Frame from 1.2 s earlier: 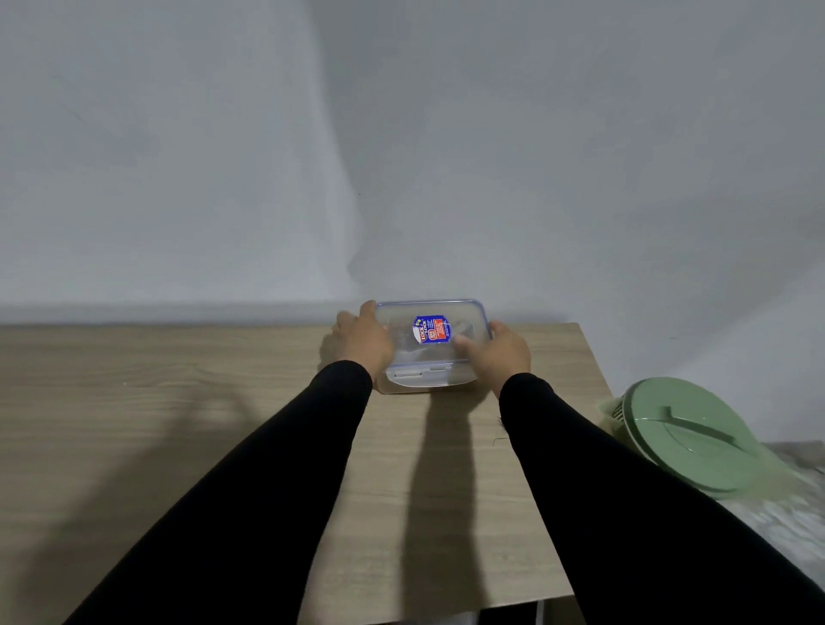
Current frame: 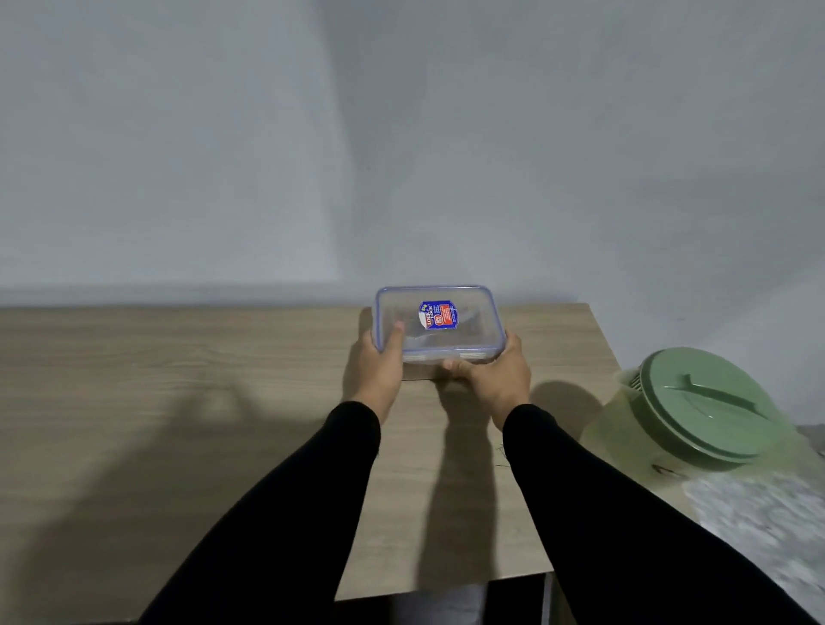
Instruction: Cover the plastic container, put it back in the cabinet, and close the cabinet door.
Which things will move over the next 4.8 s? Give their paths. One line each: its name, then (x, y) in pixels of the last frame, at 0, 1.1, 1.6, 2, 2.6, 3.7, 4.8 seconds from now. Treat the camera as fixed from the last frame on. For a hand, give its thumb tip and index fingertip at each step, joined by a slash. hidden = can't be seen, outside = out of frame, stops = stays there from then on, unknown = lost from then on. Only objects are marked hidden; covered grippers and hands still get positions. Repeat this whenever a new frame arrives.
clear plastic container with lid: (438, 331) (459, 563) outside outside (498, 601) (482, 521) (481, 555)
left hand: (403, 318)/(393, 320) (341, 570)/(350, 509) outside outside (445, 602)/(441, 559) (463, 556)/(442, 539) (457, 622)/(417, 568)
right hand: (441, 364)/(484, 333) outside/(548, 551) outside outside outside/(557, 619) (506, 546)/(540, 526) (499, 615)/(543, 591)

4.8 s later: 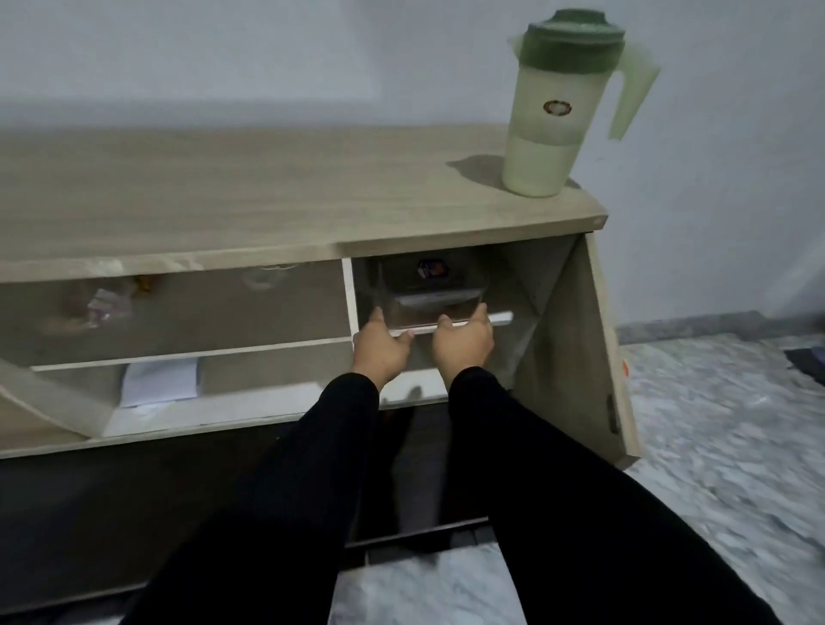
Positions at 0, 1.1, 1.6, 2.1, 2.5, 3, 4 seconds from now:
wooden cabinet door: (579, 354) (582, 372) (525, 349) (483, 320) (475, 303) (476, 291) (468, 284)
left hand: (410, 330)/(373, 306) (370, 319)/(357, 257) (322, 278)/(325, 223) (306, 276)/(319, 227) stops
right hand: (446, 318)/(486, 308) (624, 399)/(630, 405) (505, 364)/(515, 385) (405, 308)/(425, 339) (399, 290)/(403, 302) (386, 289)/(399, 294) (387, 268)/(398, 282)

